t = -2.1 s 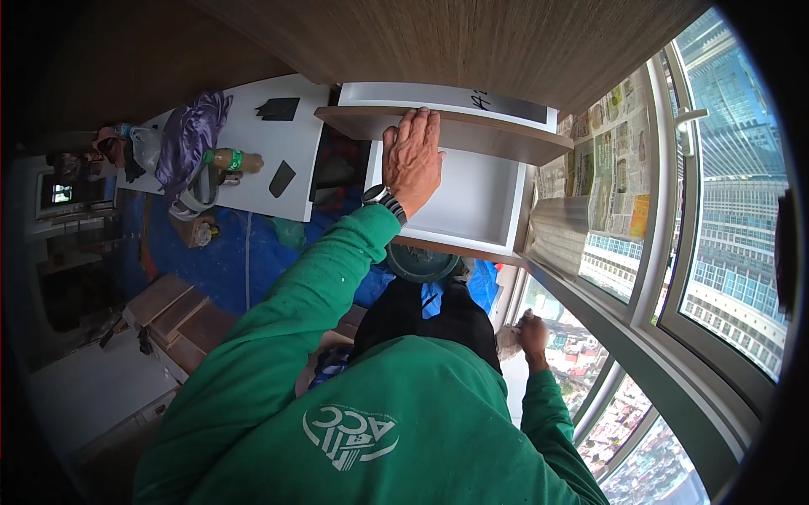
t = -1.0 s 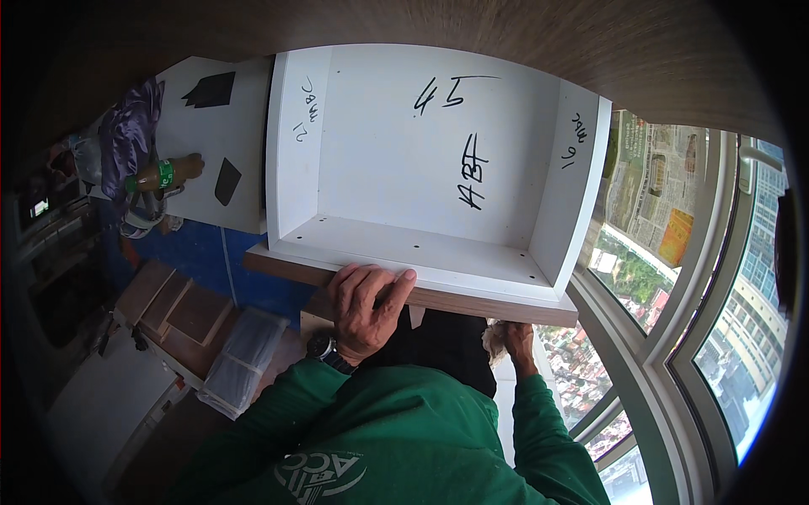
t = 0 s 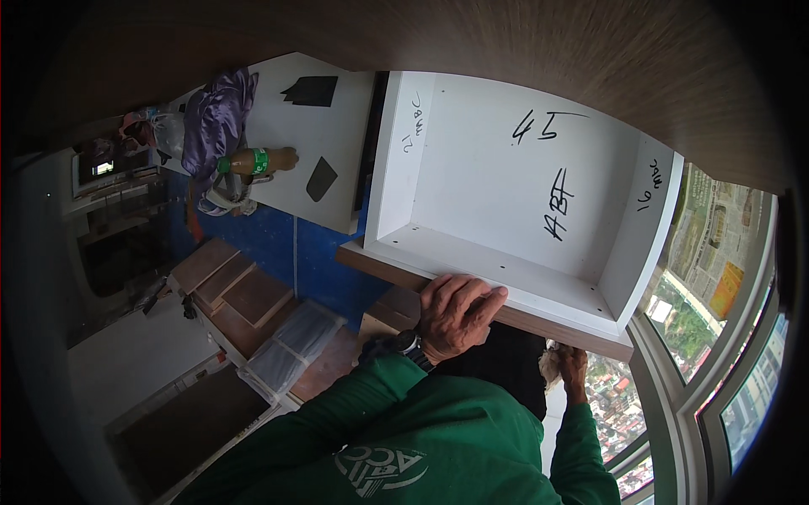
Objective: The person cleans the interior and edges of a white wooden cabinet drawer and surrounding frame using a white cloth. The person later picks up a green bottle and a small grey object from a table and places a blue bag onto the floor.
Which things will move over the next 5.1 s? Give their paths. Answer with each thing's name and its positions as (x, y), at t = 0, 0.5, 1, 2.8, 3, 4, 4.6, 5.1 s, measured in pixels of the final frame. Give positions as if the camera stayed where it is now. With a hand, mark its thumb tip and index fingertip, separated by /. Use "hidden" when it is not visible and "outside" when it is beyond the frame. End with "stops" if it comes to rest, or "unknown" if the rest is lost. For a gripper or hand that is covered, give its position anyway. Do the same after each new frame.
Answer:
white drawer with handwritten marks and wood front: (512, 208) (529, 196) (556, 147) (549, 98) stops
plain white drawer with wood front: (538, 316) (538, 316) (538, 316) (530, 159) (526, 159) (524, 188) stops
white cloth: (550, 365) (549, 353) (552, 354) (538, 289) (534, 263) (524, 377) (570, 351) (527, 370)
left hand: (482, 305)/(506, 290) (497, 271)/(518, 244) (521, 174)/(534, 137) (499, 183)/(518, 141) (494, 181)/(514, 141) (474, 282)/(481, 229) (414, 281)/(405, 262) (337, 274)/(338, 271)
right hand: (563, 352)/(568, 338) (561, 337)/(563, 330) (562, 340)/(563, 334) (544, 252)/(550, 239) (539, 225)/(550, 204) (538, 355)/(543, 353) (580, 318)/(579, 322) (484, 375)/(484, 375)

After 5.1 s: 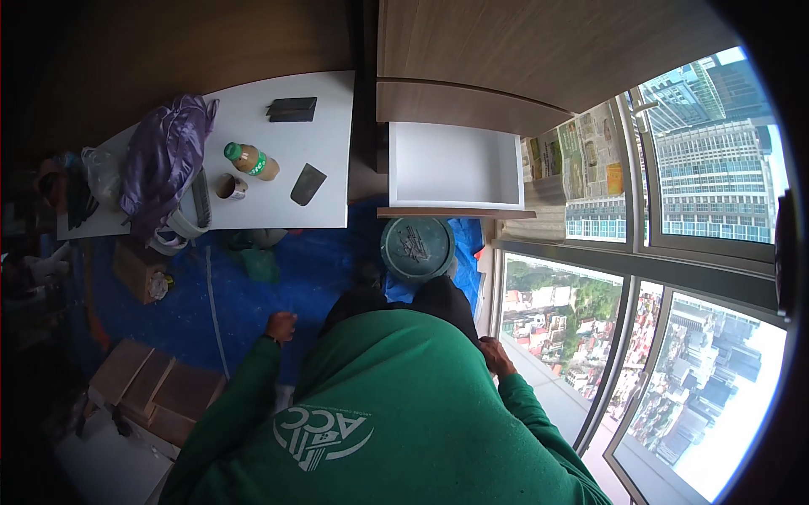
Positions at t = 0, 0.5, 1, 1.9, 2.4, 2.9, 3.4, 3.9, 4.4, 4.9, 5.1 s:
white cloth: (508, 318) (483, 348) (490, 342) (448, 369) (464, 310) (536, 193) (517, 168) (510, 166) (532, 184) (482, 330) (445, 364)
left hand: (296, 314)/(292, 314) (329, 290)/(324, 287) (338, 278)/(330, 270) (486, 126)/(499, 91) (489, 109)/(500, 93) (489, 108)/(497, 97) (487, 109)/(494, 98) (485, 109)/(490, 99) (487, 108)/(495, 96) (484, 113)/(498, 98) (491, 123)/(507, 106)
right hand: (475, 344)/(474, 347) (500, 322)/(493, 323) (502, 319)/(494, 320) (463, 353)/(460, 353) (480, 284)/(476, 285) (556, 173)/(559, 167) (539, 141)/(541, 139) (536, 142)/(536, 141) (568, 156)/(567, 155) (513, 305)/(509, 306) (479, 346)/(476, 347)

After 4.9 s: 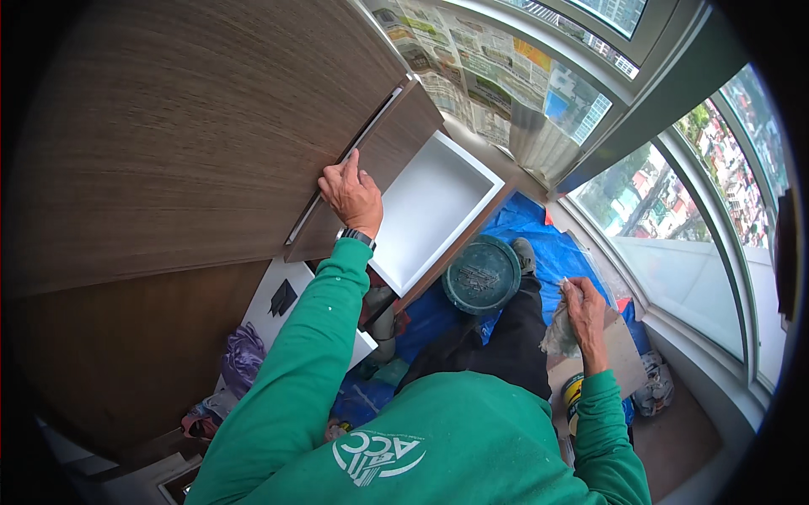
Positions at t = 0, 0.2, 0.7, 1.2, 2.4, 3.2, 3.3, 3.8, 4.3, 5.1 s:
white drawer with handwritten marks and wood front: (373, 158) (372, 163) (386, 147) (377, 152) (400, 200) stops
white cloth: (560, 328) (552, 378) (514, 425) (511, 448) (585, 430) (598, 410) stops
bottle with green cap and label: (289, 355) (289, 355) (289, 355) (289, 355) (289, 355) (289, 355) (289, 355) (289, 355) (289, 355) (307, 369)
left hand: (364, 175)/(356, 152) (377, 173)/(368, 148) (384, 177)/(378, 140) (381, 194)/(352, 152) (411, 353)/(409, 330) (386, 399)/(387, 398) (378, 402)/(378, 402) (356, 433)/(359, 436) (330, 412)/(337, 404) (318, 370)/(297, 355)
right hand: (568, 285)/(569, 286) (569, 345)/(571, 344) (527, 412)/(529, 410) (521, 435)/(521, 435) (606, 440)/(615, 438) (521, 436)/(519, 427) (519, 431)/(517, 423) (455, 414)/(456, 407) (324, 368)/(310, 341) (313, 379)/(301, 357)

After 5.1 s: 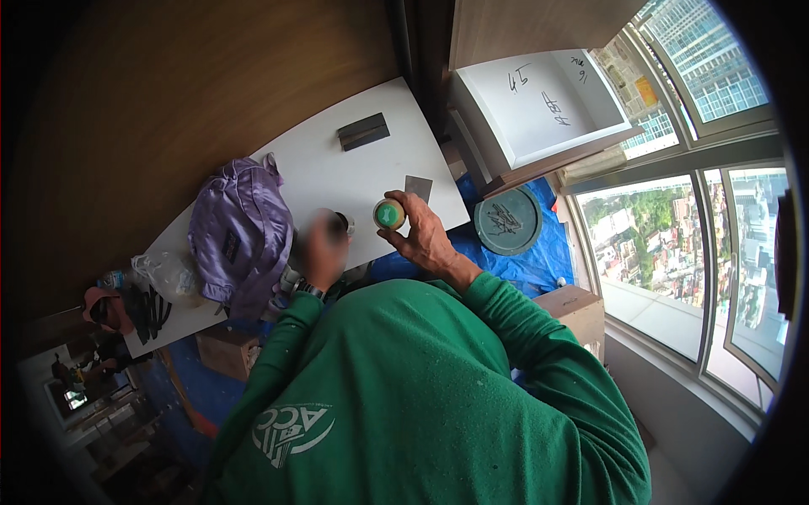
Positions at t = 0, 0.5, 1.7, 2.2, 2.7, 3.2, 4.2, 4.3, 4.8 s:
bottle with green cap and label: (389, 215) (448, 260) (364, 144) (349, 144) stops
small metal cup: (339, 225) (346, 219) (315, 197) (335, 184) (341, 179) stops
left hand: (349, 240)/(326, 213) (358, 230)/(338, 202) (332, 204)/(303, 189) (348, 195)/(318, 177) (352, 204)/(313, 187) (373, 280)/(366, 273) (369, 352)/(364, 356) (370, 351)/(365, 354) (364, 349)/(361, 350)
right hand: (383, 234)/(391, 196) (434, 269)/(458, 239) (363, 166)/(363, 130) (350, 168)/(351, 132) (365, 168)/(365, 130) (419, 206)/(423, 177) (425, 208)/(429, 175) (424, 209)/(429, 174) (423, 207)/(424, 193)

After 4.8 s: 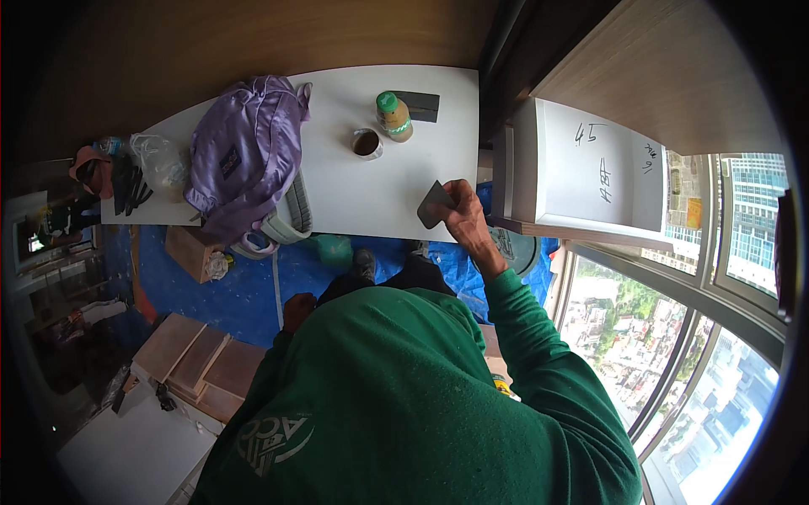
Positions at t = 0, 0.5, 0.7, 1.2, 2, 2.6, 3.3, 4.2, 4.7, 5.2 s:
white drawer with handwritten marks and wood front: (597, 174) (597, 174) (597, 174) (597, 174) (597, 174) (597, 174) (586, 169) (575, 128) (575, 128) (583, 124)
flat grey scraper: (435, 205) (442, 255) (441, 288) hidden hidden hidden hidden hidden hidden hidden
left hand: (317, 306)/(315, 305) (308, 272)/(306, 283) (300, 274)/(300, 278) (282, 320)/(281, 315) (277, 305)/(277, 309) (291, 200)/(295, 185) unknown
right hand: (434, 208)/(442, 194) (440, 239)/(429, 218) (451, 270)/(452, 252) (396, 371)/(397, 364) (400, 359)/(405, 355) (440, 309)/(439, 318) (543, 219)/(583, 201) (468, 245)/(480, 231) (512, 189)/(510, 191) (581, 108)/(587, 129)

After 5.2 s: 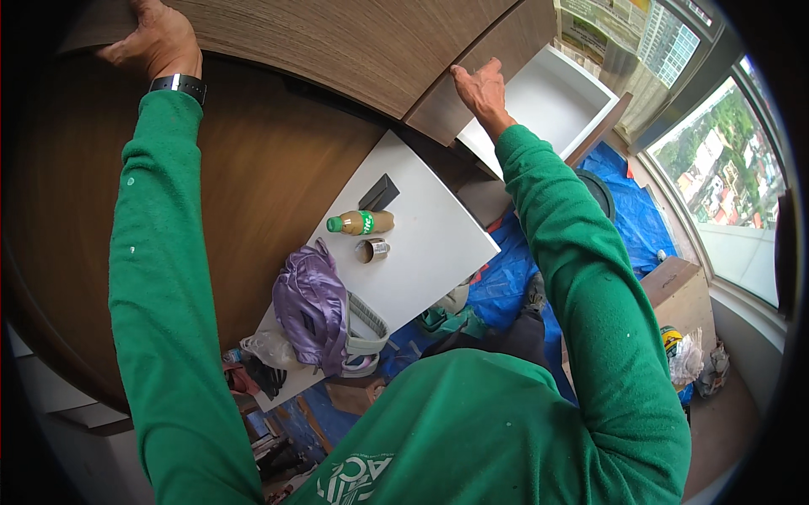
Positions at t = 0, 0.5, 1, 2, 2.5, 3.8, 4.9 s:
white drawer with handwritten marks and wood front: (483, 69) (486, 64) (504, 70) (543, 101) stops
left hand: outside/(116, 33) outside/(117, 32) outside/(122, 12) outside/(138, 5) outside (411, 374)/(414, 369) (546, 500)/(560, 492)
right hand: (458, 66)/(491, 67) (454, 66)/(500, 54) (474, 77)/(514, 65) (577, 201)/(587, 192) (572, 346)/(569, 349) (521, 411)/(527, 400) outside/(573, 496)

